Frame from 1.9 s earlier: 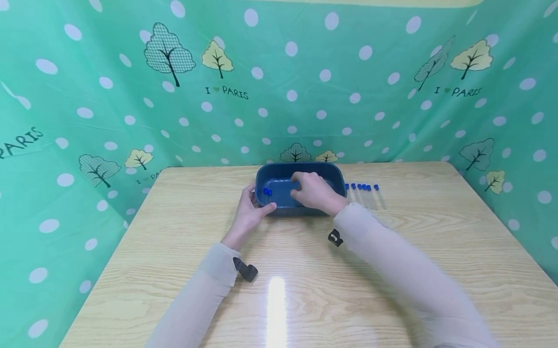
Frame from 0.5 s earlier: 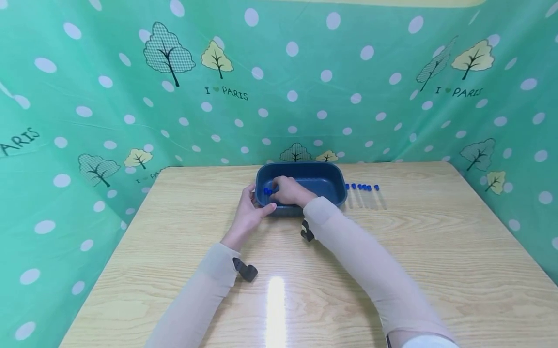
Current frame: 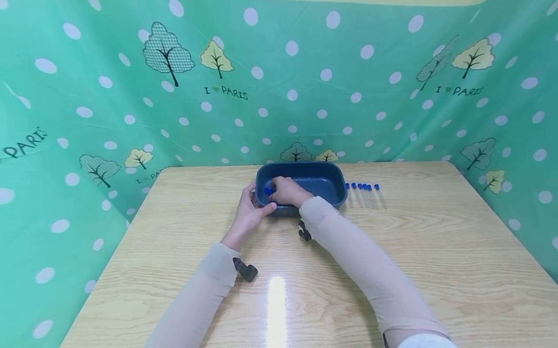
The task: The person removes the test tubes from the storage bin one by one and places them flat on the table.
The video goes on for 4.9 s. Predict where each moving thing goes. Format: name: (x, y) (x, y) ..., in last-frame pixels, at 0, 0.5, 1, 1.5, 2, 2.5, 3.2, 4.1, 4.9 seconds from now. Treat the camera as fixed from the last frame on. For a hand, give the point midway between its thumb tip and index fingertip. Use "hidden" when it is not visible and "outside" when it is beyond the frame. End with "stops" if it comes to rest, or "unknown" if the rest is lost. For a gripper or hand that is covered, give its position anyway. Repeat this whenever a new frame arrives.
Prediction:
clear test tube with blue cap: (271, 195) (272, 195) (273, 195) (274, 194) (278, 189) (284, 185) (298, 183) (321, 187) (352, 188)
right hand: (266, 194) (267, 193) (266, 195) (267, 192) (270, 185) (275, 180) (291, 180) (315, 185) (346, 186)

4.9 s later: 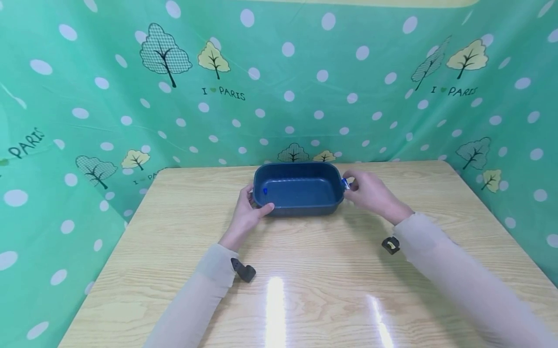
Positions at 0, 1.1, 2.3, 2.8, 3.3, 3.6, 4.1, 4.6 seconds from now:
clear test tube with blue cap: (349, 188) (382, 192) (385, 195) stops
right hand: (343, 185) (376, 186) (380, 188) (382, 187) (382, 186) (382, 186) (382, 185) (375, 183)

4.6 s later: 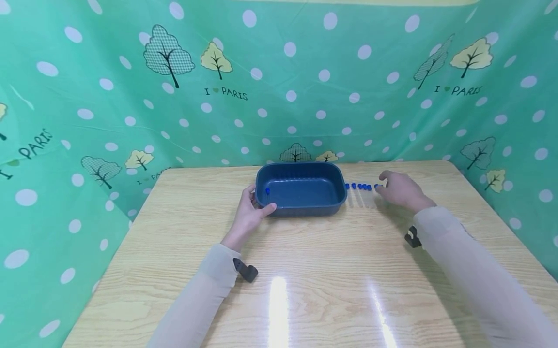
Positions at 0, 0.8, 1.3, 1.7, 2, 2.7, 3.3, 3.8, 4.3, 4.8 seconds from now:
right hand: (377, 183) (355, 179) (340, 179) (327, 180) (316, 182) (289, 183) (274, 186) (266, 190) (263, 192) (262, 194)

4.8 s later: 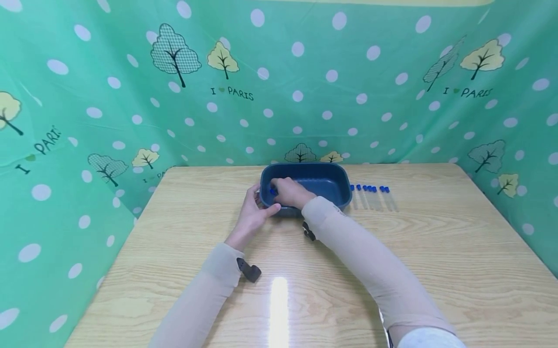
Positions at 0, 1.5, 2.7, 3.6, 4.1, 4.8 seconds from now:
clear test tube with blue cap: (274, 194) (284, 187) (320, 188) (350, 190) (368, 190) (394, 193)
right hand: (267, 194) (274, 185) (310, 185) (343, 186) (363, 188) (387, 188)

